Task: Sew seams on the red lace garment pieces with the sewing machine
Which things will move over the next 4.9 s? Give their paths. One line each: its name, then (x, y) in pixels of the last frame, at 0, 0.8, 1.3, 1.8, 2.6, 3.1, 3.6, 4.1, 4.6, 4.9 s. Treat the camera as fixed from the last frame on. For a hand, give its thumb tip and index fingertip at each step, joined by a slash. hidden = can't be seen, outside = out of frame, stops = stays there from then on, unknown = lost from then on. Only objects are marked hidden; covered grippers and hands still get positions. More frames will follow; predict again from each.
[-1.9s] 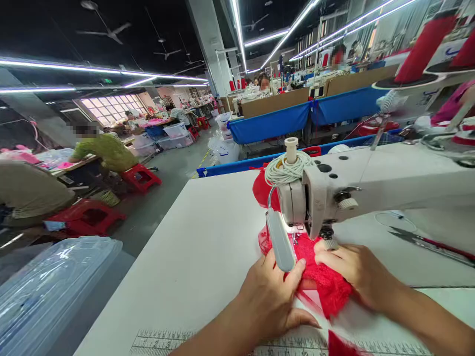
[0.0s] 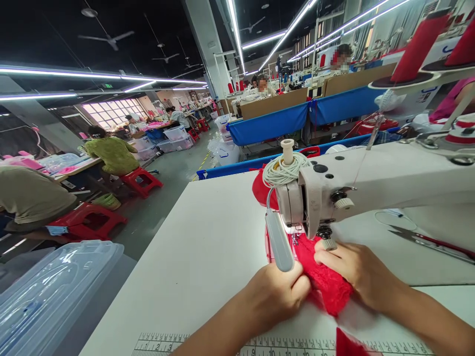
red lace and mesh garment piece: (318, 271) (310, 256) (310, 249) (312, 258) (308, 255) (314, 266) (314, 269) (313, 268) stops
left hand: (295, 279)/(295, 294) (298, 275)/(290, 273) unknown
right hand: (326, 259)/(333, 277) (321, 254)/(334, 277) (337, 243)/(330, 246) (332, 260)/(315, 246) (327, 261)/(327, 271) (339, 266)/(321, 273) (335, 273)/(309, 267) (340, 274)/(321, 272) (340, 273)/(326, 277) (339, 268)/(323, 272)

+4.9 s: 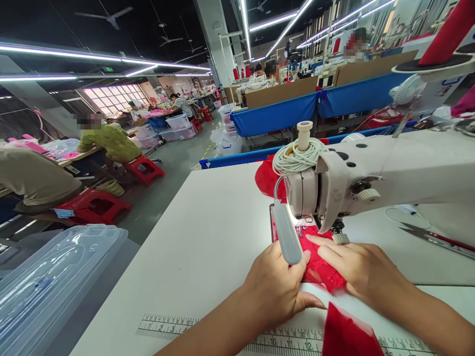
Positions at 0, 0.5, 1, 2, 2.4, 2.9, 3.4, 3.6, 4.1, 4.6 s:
red lace and mesh garment piece: (315, 258) (316, 256) (316, 253) (310, 240) (313, 245) (311, 241) (311, 240) (312, 248) (315, 253) (315, 252)
left hand: (332, 319)/(306, 255) (332, 320)/(306, 253) (333, 318)/(306, 253) (299, 251)/(309, 250) (305, 256)/(299, 266) (305, 250)/(290, 268) (308, 259)/(295, 272) (303, 258)/(299, 271) (335, 309)/(312, 266) (342, 331)/(311, 262)
right hand: (344, 263)/(327, 265) (358, 267)/(331, 262) (360, 264)/(334, 262) (323, 245)/(315, 250) (330, 257)/(314, 251) (336, 249)/(321, 252) (323, 255)/(315, 258) (332, 255)/(318, 254) (350, 253)/(332, 260) (351, 254)/(337, 263)

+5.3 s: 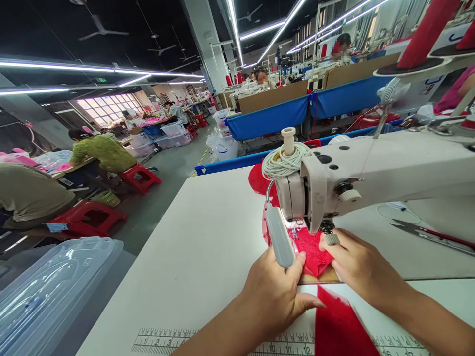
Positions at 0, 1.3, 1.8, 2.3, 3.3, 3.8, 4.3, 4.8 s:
red lace and mesh garment piece: (307, 249) (303, 242) (300, 236) (301, 239) (301, 241) (299, 238) (298, 235) (296, 235)
left hand: (329, 314)/(303, 258) (317, 281)/(301, 251) unknown
right hand: (341, 248)/(335, 265) (331, 245)/(318, 244) (315, 253)/(303, 255) (315, 253)/(308, 246) (331, 253)/(318, 257) (332, 246)/(318, 250) (326, 243)/(312, 243) (328, 256)/(304, 256)

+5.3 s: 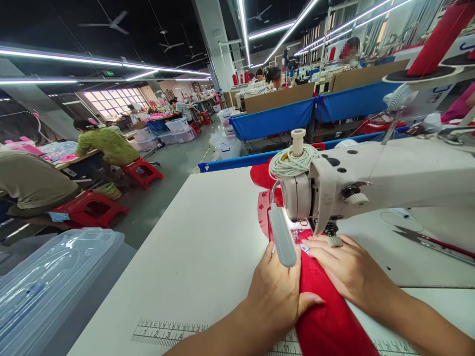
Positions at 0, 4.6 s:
red lace and mesh garment piece: (297, 232) (264, 207)

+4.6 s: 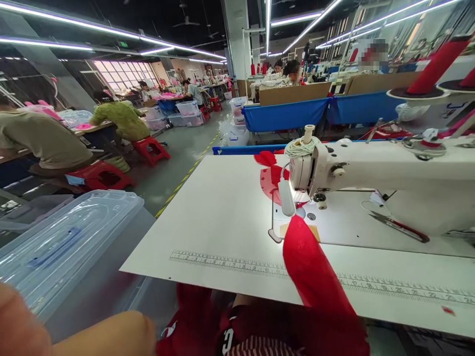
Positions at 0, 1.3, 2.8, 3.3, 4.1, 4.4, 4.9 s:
red lace and mesh garment piece: (313, 271) (313, 271) (292, 253) (308, 268) (315, 267) (311, 271) (315, 269)

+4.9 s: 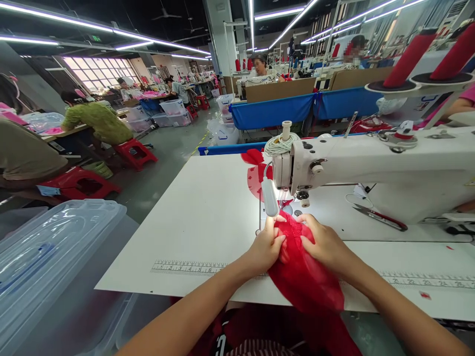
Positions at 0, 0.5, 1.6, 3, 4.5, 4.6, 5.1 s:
red lace and mesh garment piece: (303, 267) (303, 269) (300, 262) (299, 261) (301, 254) (302, 254) (299, 250)
left hand: (286, 236)/(285, 225) (283, 245)/(287, 250) (279, 231)/(281, 226) (279, 229)/(281, 217) (295, 260)/(285, 226) (296, 260)/(286, 225) (293, 253)/(284, 221)
right hand: (306, 233)/(299, 222) (299, 229)/(292, 234) (303, 230)/(286, 228) (303, 224)/(291, 226) (306, 230)/(290, 230) (305, 230)/(290, 230) (304, 223)/(289, 223)

